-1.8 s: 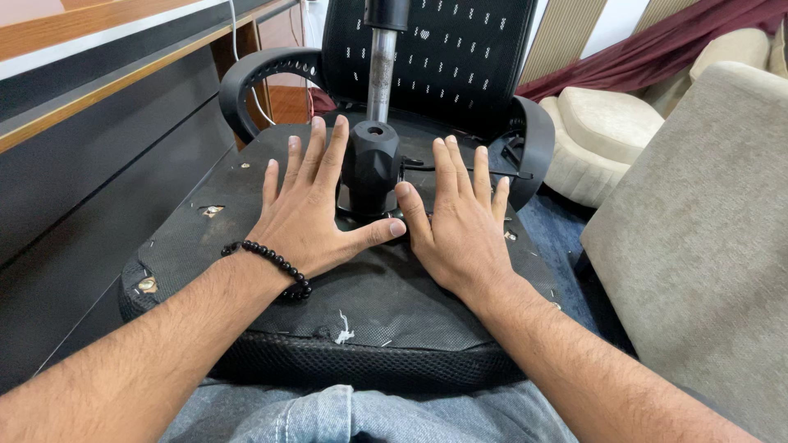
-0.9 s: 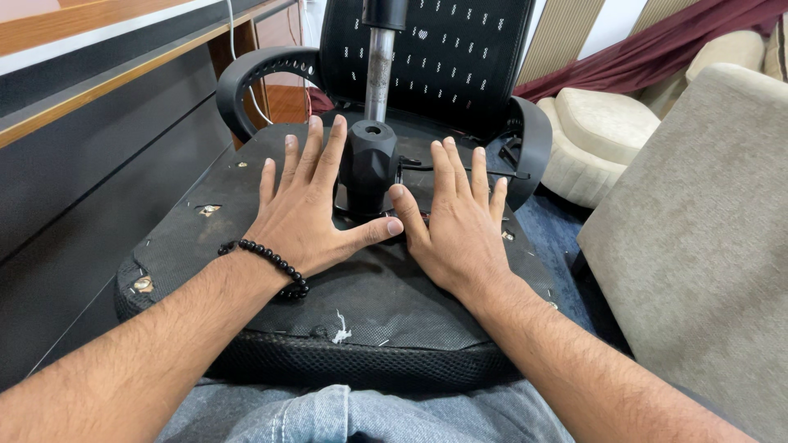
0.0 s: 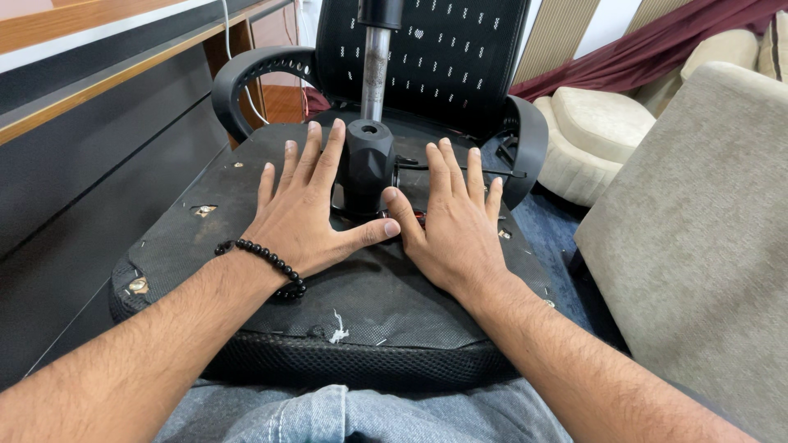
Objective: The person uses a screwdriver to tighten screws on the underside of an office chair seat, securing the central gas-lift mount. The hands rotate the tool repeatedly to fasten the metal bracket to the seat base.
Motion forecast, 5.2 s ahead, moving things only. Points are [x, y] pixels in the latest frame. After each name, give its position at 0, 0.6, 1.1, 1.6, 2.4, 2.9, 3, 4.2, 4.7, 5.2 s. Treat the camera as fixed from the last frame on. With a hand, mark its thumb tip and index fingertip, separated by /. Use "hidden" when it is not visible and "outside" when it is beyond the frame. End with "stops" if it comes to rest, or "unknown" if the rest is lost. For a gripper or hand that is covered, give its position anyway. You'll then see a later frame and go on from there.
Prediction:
red and black screwdriver: [421, 218] [421, 218] [421, 218] [432, 221] [514, 163] [505, 173] [502, 175] [436, 136] [426, 147] [437, 155]
left hand: [394, 235]/[339, 126] [394, 233]/[338, 128] [395, 249]/[355, 181] [344, 182]/[328, 204] [381, 261]/[365, 227] [416, 240]/[423, 197] [416, 244]/[424, 199] [430, 220]/[426, 221] stops
right hand: [390, 199]/[439, 149] [390, 200]/[438, 154] [391, 206]/[436, 155] [412, 232]/[427, 214] [531, 147]/[540, 145] [522, 159]/[525, 157] [518, 161]/[521, 157] [468, 59]/[434, 155] [439, 58]/[425, 90] [440, 41]/[435, 97]

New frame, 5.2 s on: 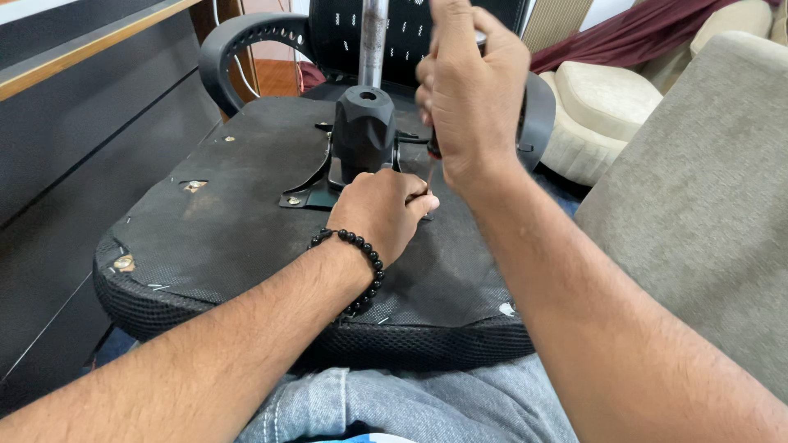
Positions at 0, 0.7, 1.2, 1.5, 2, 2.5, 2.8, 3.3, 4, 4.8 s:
red and black screwdriver: [438, 129] [459, 124] [447, 118] [442, 122] [463, 123] [440, 133] [464, 130] [462, 123] [449, 114] [451, 115]
left hand: [432, 202]/[423, 209] [437, 197]/[427, 199] [436, 195]/[424, 209] [435, 195]/[429, 196] [435, 200]/[432, 198] [434, 199]/[424, 210] [437, 197]/[432, 194] [438, 199]/[431, 190] [431, 199]/[423, 202] [432, 200]/[423, 207]
right hand: [445, 1]/[437, 65] [476, 18]/[468, 79] [493, 21]/[456, 80] [480, 27]/[432, 81] [530, 6]/[464, 73] [445, 34]/[444, 71] [511, 40]/[461, 81] [489, 28]/[459, 80] [500, 35]/[432, 87] [509, 31]/[432, 89]

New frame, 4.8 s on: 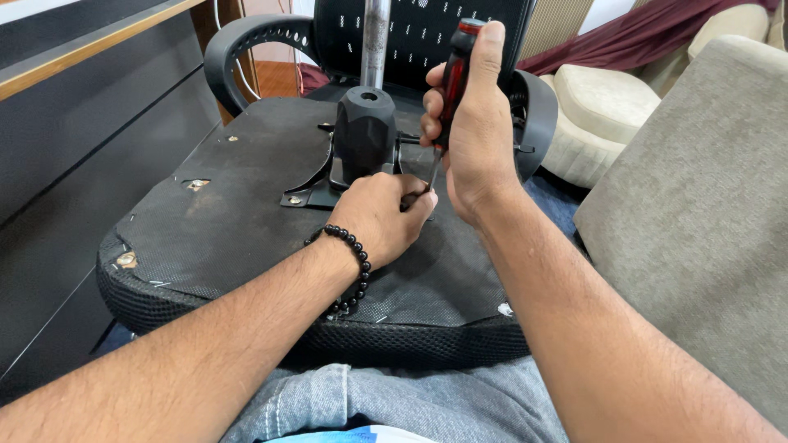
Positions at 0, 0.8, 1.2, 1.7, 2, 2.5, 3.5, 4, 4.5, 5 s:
red and black screwdriver: [447, 113] [469, 113] [472, 113] [482, 116] [466, 109] [422, 117] [452, 116] [449, 123] [492, 66] [482, 62]
left hand: [429, 198]/[421, 206] [430, 202]/[427, 197] [430, 202]/[426, 195] [427, 200]/[425, 195] [428, 200]/[422, 192] [428, 205]/[420, 208] [435, 192]/[421, 206] [434, 198]/[421, 211] [435, 197]/[432, 196] [434, 197]/[437, 194]
right hand: [503, 29]/[429, 88] [538, 11]/[461, 103] [537, 18]/[466, 101] [557, 36]/[479, 102] [529, 26]/[457, 98] [437, 19]/[406, 111] [481, 24]/[451, 119] [471, 25]/[448, 124] [472, 38]/[475, 51] [466, 32]/[474, 33]

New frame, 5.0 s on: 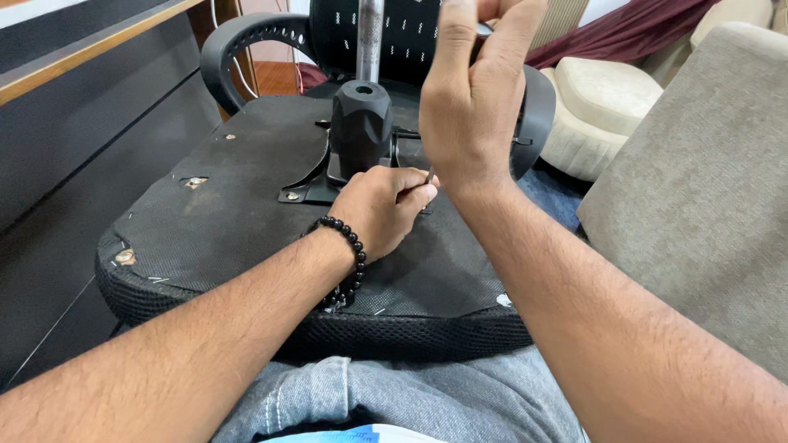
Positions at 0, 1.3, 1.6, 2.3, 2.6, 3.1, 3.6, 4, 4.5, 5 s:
red and black screwdriver: [480, 43] [468, 102] [477, 102] [464, 101] [452, 101] [481, 80] [437, 104] [451, 108] [451, 104] [434, 108]
left hand: [434, 186]/[437, 183] [430, 191]/[423, 185] [430, 192]/[423, 185] [432, 190]/[422, 186] [432, 191]/[422, 190] [435, 189]/[430, 180] [432, 189]/[427, 191] stops
right hand: [464, 11]/[472, 13] outside/[472, 46] outside/[488, 63] outside/[462, 66] outside/[455, 61] [449, 45]/[481, 58] [447, 45]/[438, 56] [447, 74]/[452, 75] [448, 136]/[428, 124] [433, 159]/[417, 136]

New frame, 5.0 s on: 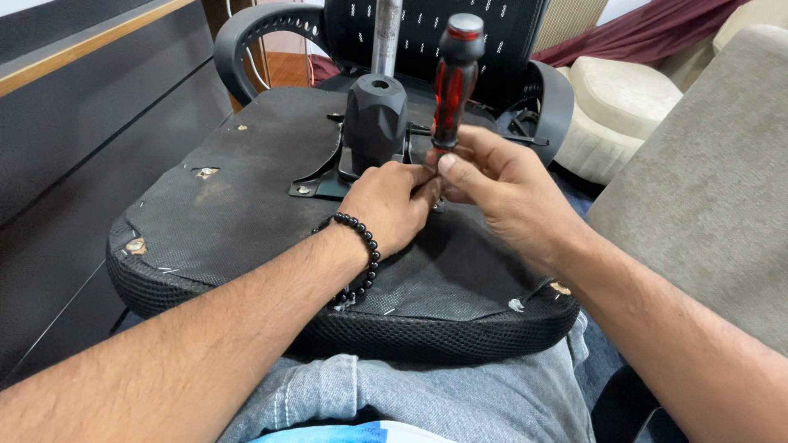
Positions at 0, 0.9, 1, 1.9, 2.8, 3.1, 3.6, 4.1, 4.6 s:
red and black screwdriver: [449, 108] [462, 112] [461, 110] [463, 110] [474, 102] [467, 105] [468, 102] [465, 103] [438, 104]
right hand: [447, 160]/[430, 136] [450, 166]/[432, 164] [448, 165]/[432, 166] [441, 165]/[445, 169] [452, 155]/[436, 163] [446, 156]/[435, 164] [446, 157]/[435, 160] [442, 160]/[434, 166] [435, 163]/[423, 169]

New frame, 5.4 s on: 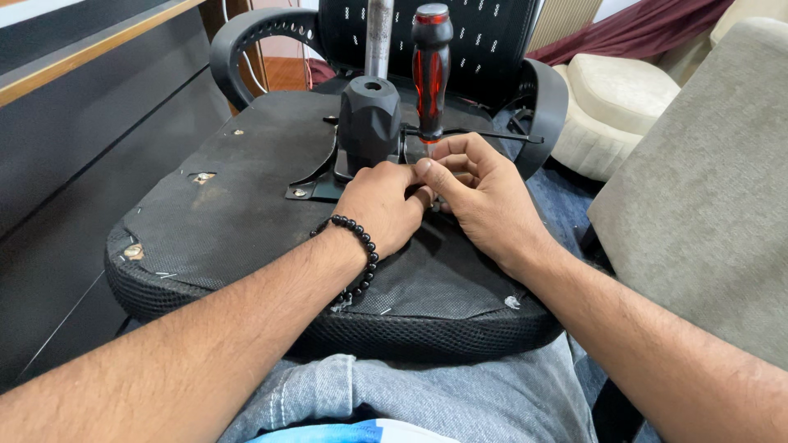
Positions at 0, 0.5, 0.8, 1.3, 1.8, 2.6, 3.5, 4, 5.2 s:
red and black screwdriver: [430, 105] [445, 110] [441, 104] [440, 106] [449, 102] [466, 102] [454, 95] [460, 100] [480, 100]
right hand: [424, 165]/[426, 159] [432, 164]/[427, 167] [432, 160]/[418, 161] [429, 164]/[425, 165] [436, 161]/[429, 161] [441, 155]/[437, 154] [441, 151]/[424, 152] [438, 157]/[431, 163] [449, 156]/[437, 160]

